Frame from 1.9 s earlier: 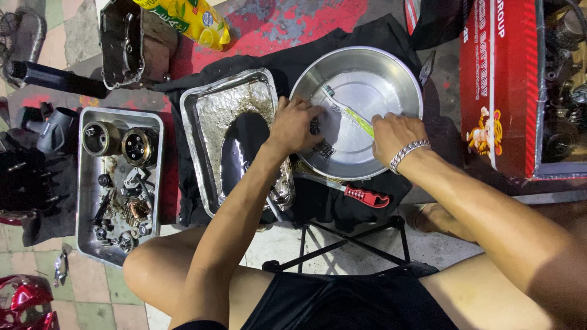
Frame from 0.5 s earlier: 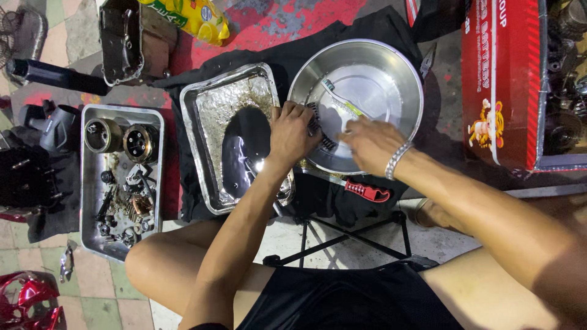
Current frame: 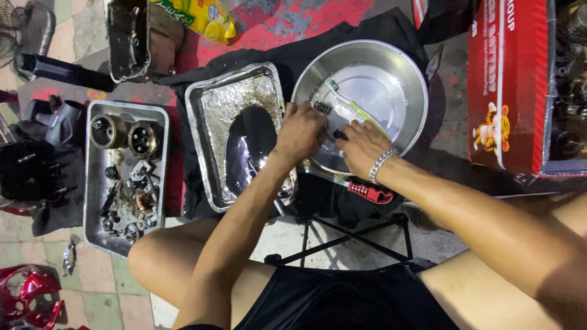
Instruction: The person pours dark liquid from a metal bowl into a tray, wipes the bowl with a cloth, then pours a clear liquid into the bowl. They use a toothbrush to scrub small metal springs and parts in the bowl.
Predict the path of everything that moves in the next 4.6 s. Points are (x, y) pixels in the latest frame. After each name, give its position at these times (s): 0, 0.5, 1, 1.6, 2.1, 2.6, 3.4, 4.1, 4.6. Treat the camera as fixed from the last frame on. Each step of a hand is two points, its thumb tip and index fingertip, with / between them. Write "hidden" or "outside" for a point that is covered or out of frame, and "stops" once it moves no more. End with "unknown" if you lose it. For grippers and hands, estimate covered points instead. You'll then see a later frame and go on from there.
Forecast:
green and white toothbrush: (356, 108) (356, 108) (356, 108) (356, 108) (368, 101) (388, 127) (349, 151) (358, 152) (359, 154)
round metal bowl: (360, 106) (357, 107) (358, 106) (358, 106) (364, 97) (367, 91) stops
small metal coil spring: (340, 135) (344, 136) (326, 144) hidden hidden (340, 129) (337, 129) (343, 126) (344, 128)
left hand: (314, 135)/(319, 121) (313, 136)/(314, 118) (334, 154)/(331, 131) (320, 146)/(319, 132) (329, 140)/(322, 126) (336, 135)/(331, 124) (341, 135)/(337, 126) stops
right hand: (346, 156)/(339, 144) (349, 157)/(343, 145) (341, 162)/(337, 140) (369, 132)/(371, 116) (383, 123)/(384, 103) (395, 125)/(400, 107) (367, 161)/(364, 143) (372, 164)/(370, 144) (371, 162)/(369, 144)

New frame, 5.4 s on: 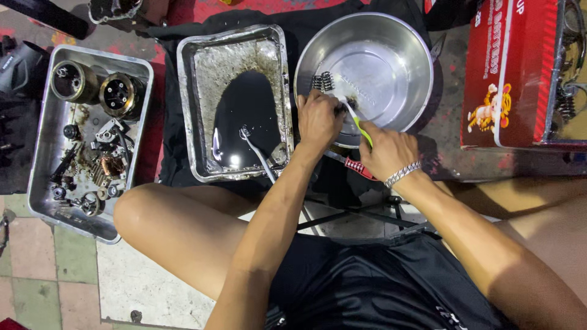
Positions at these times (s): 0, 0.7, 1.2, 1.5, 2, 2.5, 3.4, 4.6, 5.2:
green and white toothbrush: (359, 125) (365, 128) (374, 133) (374, 127) (365, 129) (361, 123) (381, 135) (360, 130) (363, 126)
left hand: (344, 115)/(339, 109) (345, 112)/(340, 105) (341, 113)/(334, 99) (344, 117)/(341, 107) (343, 115)/(340, 111) (341, 116)/(339, 113) (345, 117)/(335, 112) (338, 123)/(341, 112) (335, 123)/(337, 111)
right hand: (364, 141)/(363, 125) (372, 147)/(370, 128) (379, 156)/(378, 138) (381, 145)/(379, 129) (372, 152)/(371, 131) (371, 146)/(368, 126) (386, 154)/(385, 136) (369, 153)/(368, 135) (368, 142)/(369, 125)

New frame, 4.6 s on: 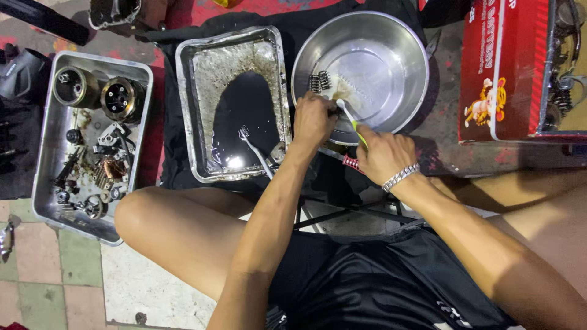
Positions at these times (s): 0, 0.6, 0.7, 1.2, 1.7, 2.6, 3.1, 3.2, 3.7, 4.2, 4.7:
left hand: (333, 119)/(336, 108) (331, 119)/(332, 108) (329, 118)/(332, 107) (331, 117)/(333, 107) (332, 116)/(326, 94) (333, 117)/(326, 99) (337, 113)/(333, 102) (337, 114)/(333, 105) stops
right hand: (364, 148)/(363, 130) (363, 136)/(363, 120) (365, 139)/(365, 122) (358, 141)/(357, 125) (357, 152)/(357, 134) (357, 146)/(356, 128) (359, 139)/(358, 122) (358, 136)/(357, 121) (362, 147)/(360, 127) (360, 141)/(358, 126) (355, 148)/(356, 129)

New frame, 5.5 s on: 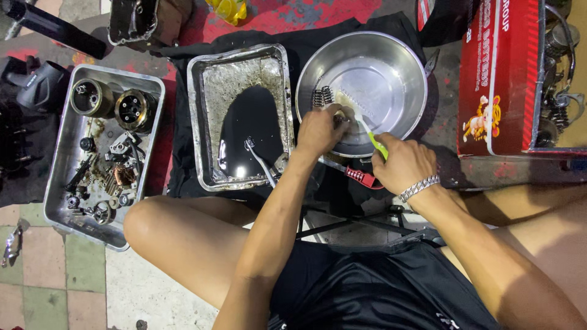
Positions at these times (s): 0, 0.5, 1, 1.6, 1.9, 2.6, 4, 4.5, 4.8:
green and white toothbrush: (371, 138) (369, 145) (358, 144) (361, 146) (360, 148) (366, 144) (354, 146) (353, 144) (355, 134)
left hand: (342, 126)/(341, 110) (333, 133)/(336, 120) (337, 138)/(337, 128) (339, 137)/(340, 126) (339, 136)/(339, 126) (339, 137)/(337, 124) (340, 129)/(332, 117) (341, 131)/(333, 115) (346, 132)/(339, 123)
right hand: (377, 154)/(378, 138) (374, 166)/(374, 149) (363, 164)/(361, 147) (366, 166)/(365, 148) (366, 166)/(366, 147) (371, 162)/(370, 146) (361, 166)/(360, 147) (362, 162)/(360, 145) (363, 151)/(360, 135)

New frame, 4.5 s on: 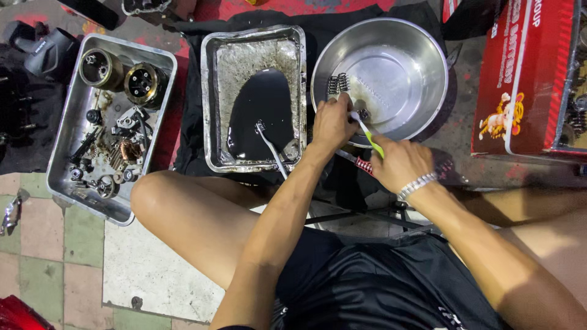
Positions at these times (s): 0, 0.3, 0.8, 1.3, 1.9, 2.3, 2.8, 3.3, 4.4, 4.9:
green and white toothbrush: (369, 137) (372, 127) (383, 133) (389, 133) (379, 130) (371, 129) (375, 137) stops
right hand: (377, 155)/(376, 138) (378, 144)/(377, 128) (389, 154)/(390, 137) (393, 150)/(395, 135) (381, 147)/(383, 133) (377, 148)/(379, 136) (379, 156)/(380, 136) stops

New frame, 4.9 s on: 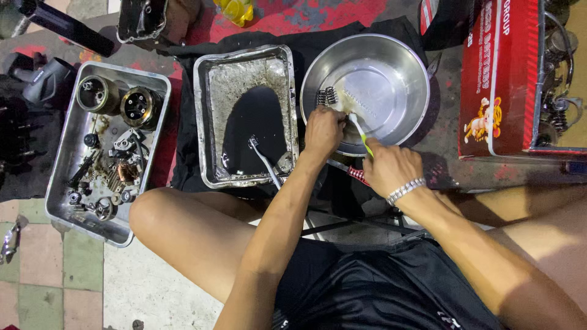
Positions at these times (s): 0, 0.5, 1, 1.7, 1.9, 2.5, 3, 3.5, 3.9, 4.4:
green and white toothbrush: (364, 138) (365, 140) (372, 138) (366, 135) (363, 136) (363, 131) (362, 129) (362, 128) (360, 128) (367, 123)
small metal coil spring: (344, 120) (343, 117) (344, 122) (345, 104) (340, 101) (348, 103) stops
left hand: (343, 125)/(343, 116) (343, 128)/(338, 108) (349, 135)/(343, 113) (344, 114)/(337, 103) (340, 109)/(335, 100) (345, 111)/(343, 104) (340, 109)/(338, 102) (338, 108)/(336, 101) (339, 108)/(336, 100) (343, 111)/(341, 104)
right hand: (369, 156)/(369, 141) (369, 159)/(369, 141) (377, 156)/(378, 140) (372, 150)/(374, 139) (369, 153)/(370, 141) (367, 141)/(368, 131) (366, 143)/(367, 133) (367, 143)/(367, 132) stops

